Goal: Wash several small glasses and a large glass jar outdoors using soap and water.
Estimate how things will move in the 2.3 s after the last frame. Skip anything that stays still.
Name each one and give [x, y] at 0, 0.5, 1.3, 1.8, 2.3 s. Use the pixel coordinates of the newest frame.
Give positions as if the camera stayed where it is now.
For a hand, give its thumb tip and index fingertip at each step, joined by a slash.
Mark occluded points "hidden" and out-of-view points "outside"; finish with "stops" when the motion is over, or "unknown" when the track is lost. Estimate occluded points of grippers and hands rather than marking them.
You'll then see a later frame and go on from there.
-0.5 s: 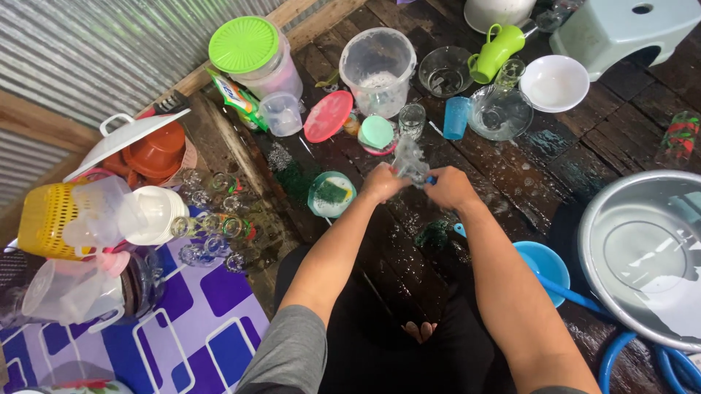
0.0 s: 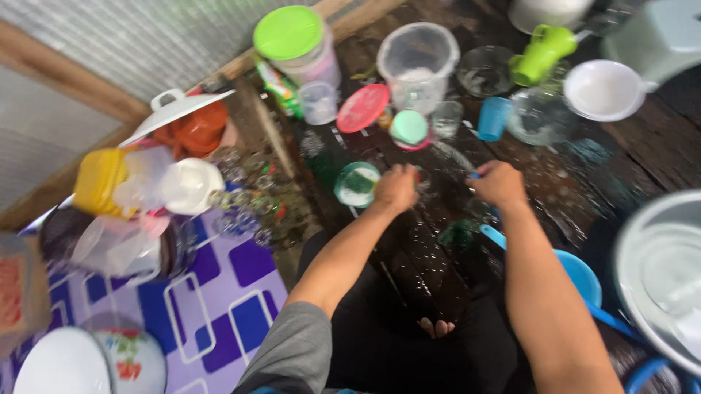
small clear drinking glass: [415, 181] [375, 167] [249, 122] [247, 129] [245, 135]
blue water hose: [474, 176] [476, 175] [484, 174] [517, 176] [517, 200]
left hand: [416, 197]/[409, 172] [384, 172]/[367, 160] [272, 128]/[250, 114] [268, 135]/[243, 121] [395, 166]/[394, 160]
right hand: [469, 181]/[478, 175] [469, 181]/[477, 176] [477, 180]/[487, 175] [507, 178]/[518, 176] [512, 197]/[516, 202]

